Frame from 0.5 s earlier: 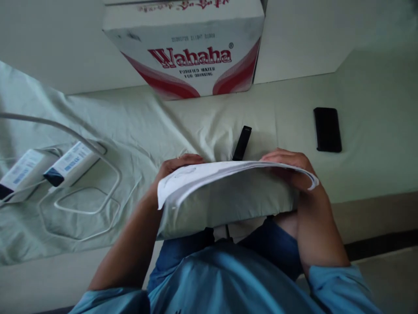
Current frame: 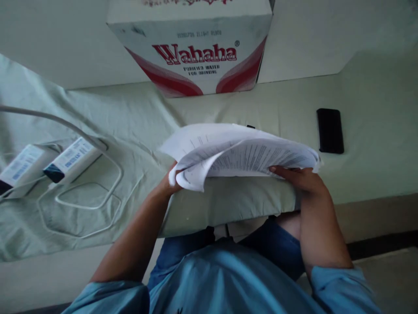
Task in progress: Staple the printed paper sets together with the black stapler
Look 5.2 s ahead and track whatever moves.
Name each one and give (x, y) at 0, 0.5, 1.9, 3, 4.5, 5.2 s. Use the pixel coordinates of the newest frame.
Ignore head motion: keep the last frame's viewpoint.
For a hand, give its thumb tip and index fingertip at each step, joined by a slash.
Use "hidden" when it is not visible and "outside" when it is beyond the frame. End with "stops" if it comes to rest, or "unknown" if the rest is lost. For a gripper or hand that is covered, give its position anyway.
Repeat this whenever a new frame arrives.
stack of printed white papers: (238, 155) (243, 198) (258, 202) (254, 201) (257, 201) (253, 189)
black stapler: (251, 126) (251, 126) (251, 126) (251, 126) (249, 141) (252, 135)
left hand: (198, 169)/(192, 160) (209, 173)/(197, 174) (223, 162)/(218, 169) (222, 154)/(223, 144) (231, 160)/(250, 152) (205, 163)/(220, 170)
right hand: (268, 172)/(267, 161) (283, 163)/(273, 151) (271, 161)/(272, 166) (273, 153)/(269, 155) (274, 152)/(269, 155) (272, 144)/(268, 147)

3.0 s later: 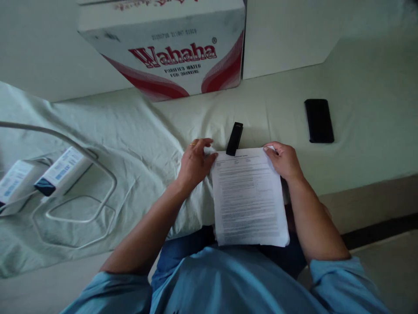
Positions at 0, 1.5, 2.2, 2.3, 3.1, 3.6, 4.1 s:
stack of printed white papers: (249, 197) (251, 197) (244, 186) (244, 184) (244, 165) (240, 172) (240, 172)
black stapler: (234, 139) (237, 138) (238, 130) stops
left hand: (213, 154)/(214, 143) (222, 158)/(241, 149) (193, 164)/(211, 170) (212, 169)/(217, 175) (202, 149)/(210, 149) (203, 149)/(210, 150) (199, 148)/(214, 156)
right hand: (264, 148)/(261, 151) (265, 147)/(261, 150) (260, 139)/(257, 142) (263, 135)/(263, 137) (274, 137)/(274, 140) (265, 139)/(265, 145) (266, 137)/(265, 143)

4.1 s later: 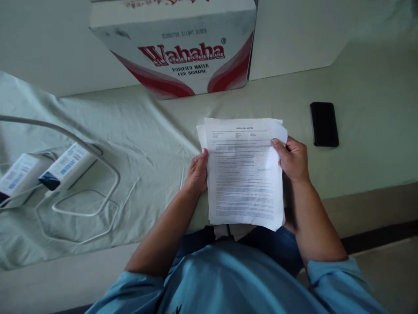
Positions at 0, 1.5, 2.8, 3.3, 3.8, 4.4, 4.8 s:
stack of printed white papers: (244, 173) (214, 119) (235, 171) (254, 201) (242, 201) (254, 199) (254, 200)
left hand: (205, 148)/(218, 156) (182, 138)/(191, 136) (200, 165)/(187, 176) (232, 176)/(220, 182) (220, 156)/(224, 159) (229, 153)/(239, 151) (227, 151)/(237, 144)
right hand: (272, 139)/(269, 145) (249, 155)/(249, 143) (282, 152)/(276, 143) (258, 156)/(256, 161) (261, 158)/(270, 169) (270, 156)/(274, 166) (270, 156)/(277, 167)

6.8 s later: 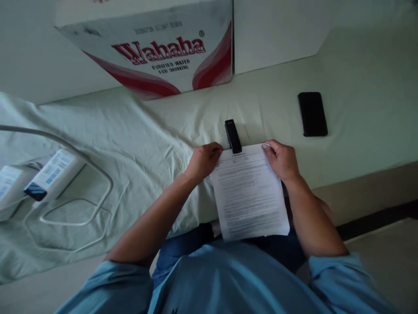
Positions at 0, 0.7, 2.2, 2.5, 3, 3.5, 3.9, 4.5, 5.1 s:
stack of printed white papers: (250, 192) (250, 192) (234, 168) (230, 166) (232, 157) (231, 159) (231, 159) (230, 158) (227, 159)
black stapler: (233, 136) (233, 136) (208, 104) stops
left hand: (219, 151)/(222, 153) (221, 157)/(241, 150) (181, 119)/(202, 124) (202, 130)/(203, 136) (196, 126)/(205, 133) (191, 125)/(200, 129) stops
right hand: (263, 146)/(261, 149) (263, 145)/(260, 149) (254, 120)/(256, 120) (257, 122)/(261, 124) (261, 123)/(265, 128) (259, 123)/(264, 127) (256, 125)/(261, 130) (260, 121)/(264, 124) (254, 123)/(258, 127)

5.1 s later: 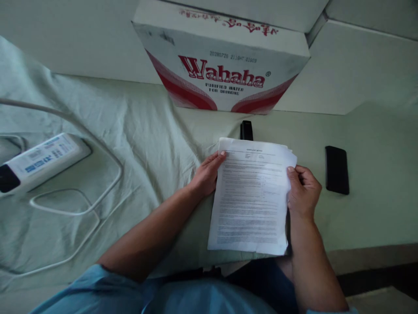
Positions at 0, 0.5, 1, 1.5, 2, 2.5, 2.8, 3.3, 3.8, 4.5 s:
stack of printed white papers: (251, 196) (252, 196) (252, 197) (250, 205) (247, 212) (247, 205) (248, 204) (248, 205) (251, 215) (251, 185)
black stapler: (246, 132) (246, 132) (246, 132) (246, 132) (246, 132) (246, 132) (246, 132) (252, 140) (260, 132) (260, 132)
left hand: (229, 151)/(231, 157) (231, 153)/(232, 159) (230, 152)/(231, 158) (231, 152)/(231, 156) (228, 154)/(231, 157) (220, 150)/(224, 152) (222, 152)/(231, 140) (227, 158)/(248, 149) (229, 148)/(230, 133) (236, 152)/(221, 154)
right hand: (288, 167)/(288, 170) (308, 161)/(297, 152) (290, 159)/(288, 172) (286, 159)/(289, 175) (280, 165)/(285, 180) (275, 158)/(272, 165) (275, 157)/(271, 163) (275, 157)/(271, 163) (276, 163)/(276, 173) (295, 160)/(293, 160)

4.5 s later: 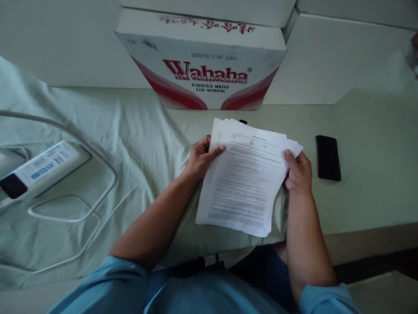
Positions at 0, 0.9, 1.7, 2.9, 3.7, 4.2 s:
stack of printed white papers: (243, 177) (242, 174) (243, 174) (242, 181) (245, 186) (241, 205)
left hand: (225, 146)/(213, 150) (213, 135)/(222, 143) (217, 141)/(224, 148) (236, 152)/(233, 155) (239, 166)/(238, 168) (244, 183)/(239, 183)
right hand: (284, 150)/(283, 151) (283, 152)/(285, 156) (284, 153)/(283, 146) (278, 152)/(274, 154) (281, 152)/(278, 153) (266, 160)/(260, 151)

